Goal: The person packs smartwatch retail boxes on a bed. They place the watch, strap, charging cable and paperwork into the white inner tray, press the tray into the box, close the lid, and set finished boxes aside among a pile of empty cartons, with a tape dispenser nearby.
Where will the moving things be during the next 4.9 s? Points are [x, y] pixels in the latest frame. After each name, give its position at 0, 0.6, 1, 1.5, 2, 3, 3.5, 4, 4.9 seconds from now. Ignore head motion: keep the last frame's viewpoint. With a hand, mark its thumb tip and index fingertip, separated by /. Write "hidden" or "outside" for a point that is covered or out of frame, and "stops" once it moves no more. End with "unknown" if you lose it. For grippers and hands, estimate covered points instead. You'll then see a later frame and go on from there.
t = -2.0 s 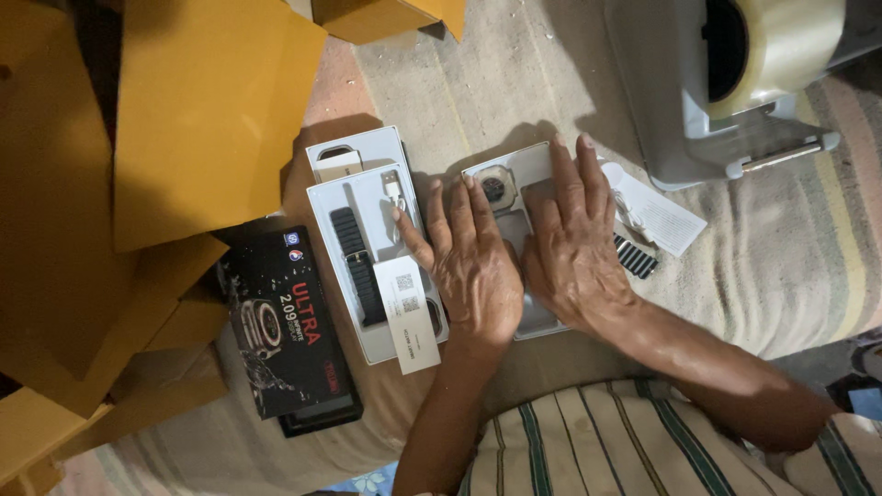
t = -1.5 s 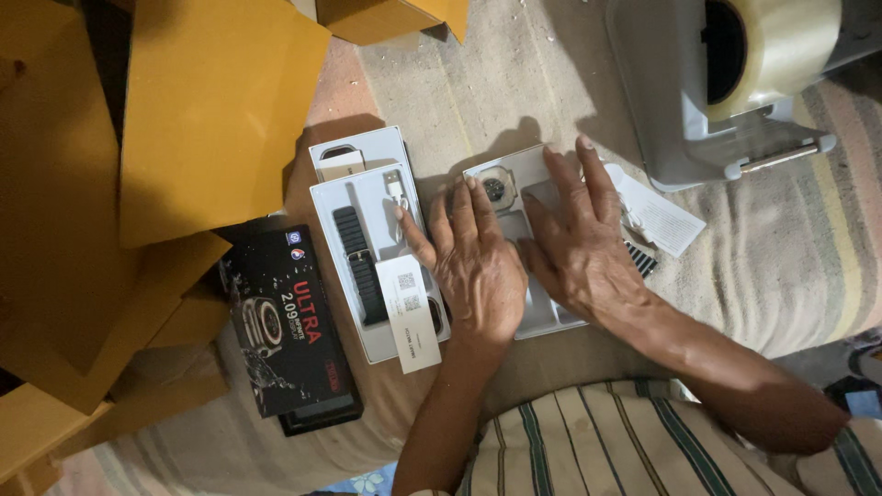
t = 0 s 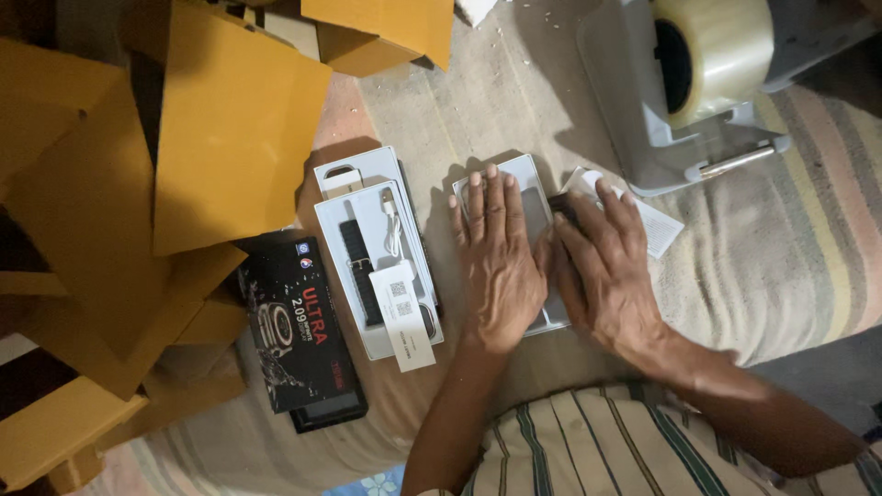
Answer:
white inner tray with watch face: [513, 251] [525, 263] [525, 269] [526, 275] [527, 275] [542, 282] [539, 283] [540, 282] [535, 275]
left hand: [548, 229]/[503, 178] [566, 228]/[509, 183] [568, 236]/[516, 187] [565, 244]/[502, 197] [565, 252]/[507, 205] [569, 258]/[510, 202] [575, 261]/[512, 200] [535, 252]/[512, 200] [525, 223]/[501, 175]
right hand: [560, 264]/[559, 219] [562, 316]/[571, 261] [569, 321]/[579, 275] [576, 326]/[582, 285] [571, 332]/[581, 286] [542, 273]/[550, 207] [540, 275]/[554, 209] [545, 266]/[555, 206] [534, 263]/[550, 201]

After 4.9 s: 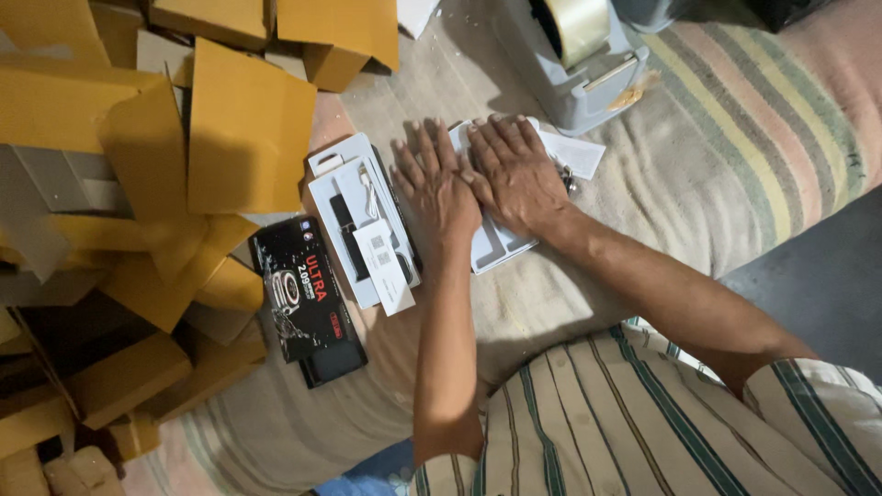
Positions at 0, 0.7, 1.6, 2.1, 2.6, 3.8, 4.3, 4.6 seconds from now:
white charging cable: [538, 143] [538, 143] [538, 143] [547, 144] [553, 141] [558, 139] [514, 214] [550, 182]
left hand: [463, 156]/[435, 118] [476, 160]/[450, 115] [522, 235]/[476, 200] [535, 274]/[510, 242] [540, 201]/[445, 171] [533, 264]/[483, 223] [503, 245]/[509, 235] [520, 245]/[526, 241]
right hand: [467, 178]/[474, 129] [462, 181]/[477, 129] [478, 211]/[484, 152] [565, 169]/[573, 156] [568, 167]/[580, 140] [578, 159]/[589, 149] [554, 227]/[551, 233] [584, 185]/[579, 195]

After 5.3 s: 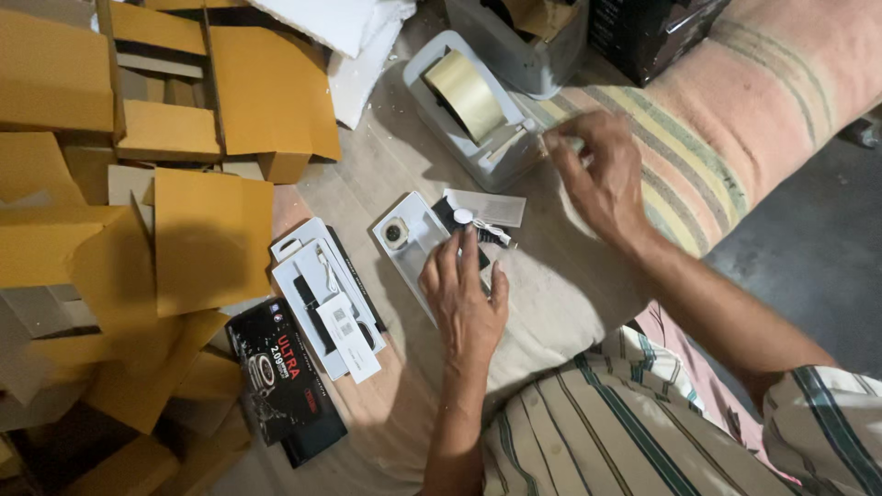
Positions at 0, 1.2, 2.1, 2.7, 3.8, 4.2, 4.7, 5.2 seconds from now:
piece of clear tape: hidden [499, 140] [511, 152] [536, 164] [542, 189] [502, 279] [482, 318] [456, 327]
left hand: [498, 265]/[471, 230] [469, 118]/[465, 116] [469, 131]/[462, 132] [521, 160]/[527, 172] [531, 198]/[529, 197] [498, 288]/[496, 274] [473, 323]/[472, 315] [437, 337]/[439, 321]
right hand: [555, 140]/[556, 143] [519, 152]/[526, 160] [536, 164]/[551, 136] [540, 168]/[552, 143] [553, 203]/[563, 175] [526, 274]/[511, 251] [541, 281]/[522, 295] [481, 336]/[477, 327]

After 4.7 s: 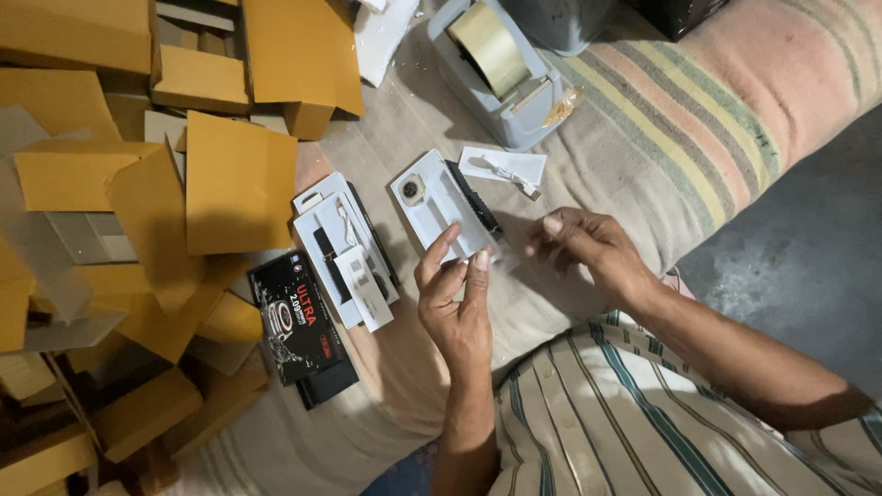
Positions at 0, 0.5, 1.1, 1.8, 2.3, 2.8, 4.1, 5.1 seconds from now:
piece of clear tape: [493, 254] [468, 267] [453, 259] [421, 239] [422, 240] [421, 240] [425, 245] [413, 233]
left hand: [485, 258]/[484, 252] [448, 272]/[451, 258] [446, 283]/[444, 253] [436, 279]/[418, 263] [435, 278]/[416, 262] [431, 285]/[406, 249] [443, 281]/[429, 262] [433, 246]/[415, 240]
right hand: [556, 224]/[536, 241] [492, 278]/[489, 271] [468, 251]/[468, 252] [418, 218]/[433, 219] [424, 217]/[436, 219] [426, 225]/[436, 221] [426, 229]/[433, 225] [406, 219]/[429, 233]

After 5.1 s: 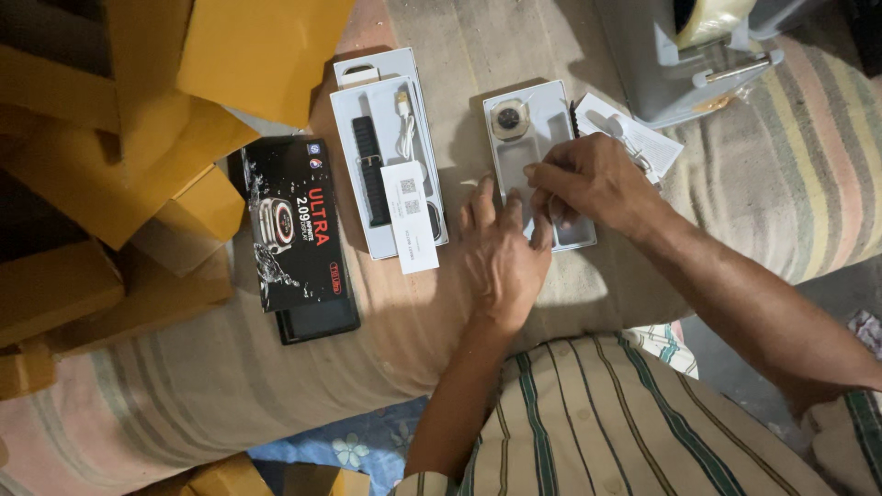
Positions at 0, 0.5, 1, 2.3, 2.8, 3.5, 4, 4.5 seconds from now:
white charging cable: [633, 150] [633, 150] [633, 150] hidden [623, 140] [615, 169] [531, 180] [539, 176]
piece of clear tape: [522, 189] [519, 169] [526, 167] [529, 182] hidden hidden hidden hidden
left hand: [541, 213]/[514, 197] [534, 216]/[512, 191] [527, 160]/[505, 183] [536, 203]/[522, 200] [522, 187]/[516, 193] [518, 188]/[515, 196] stops
right hand: [532, 170]/[543, 197] [532, 145]/[541, 188] [551, 167]/[536, 185] [542, 172]/[549, 158] [646, 174]/[653, 164] [647, 187]/[642, 187] [557, 189]/[564, 194] [557, 195]/[571, 193]

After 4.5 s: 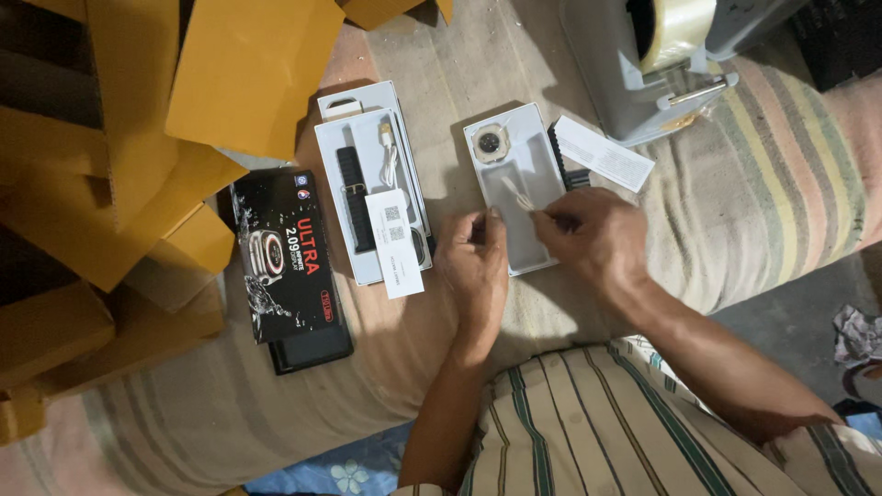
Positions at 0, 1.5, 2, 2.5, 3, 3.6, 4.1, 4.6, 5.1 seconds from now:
white charging cable: [521, 197] [513, 207] [510, 211] [513, 202] [519, 203] [516, 196] [512, 199] [512, 195] [512, 191]
left hand: [495, 212]/[494, 217] [530, 232]/[507, 214] [524, 235]/[503, 205] [523, 245]/[522, 203] [543, 221]/[511, 203] [535, 215]/[520, 204] [517, 210]/[512, 203] [521, 214]/[515, 205] [530, 219]/[523, 210]
right hand: [537, 218]/[551, 215] [533, 225]/[530, 208] [534, 204]/[504, 190] [531, 197]/[507, 187] [522, 200]/[503, 175] [515, 185]/[503, 183] [515, 175]/[507, 167] [519, 186]/[502, 179] [512, 183]/[496, 180]

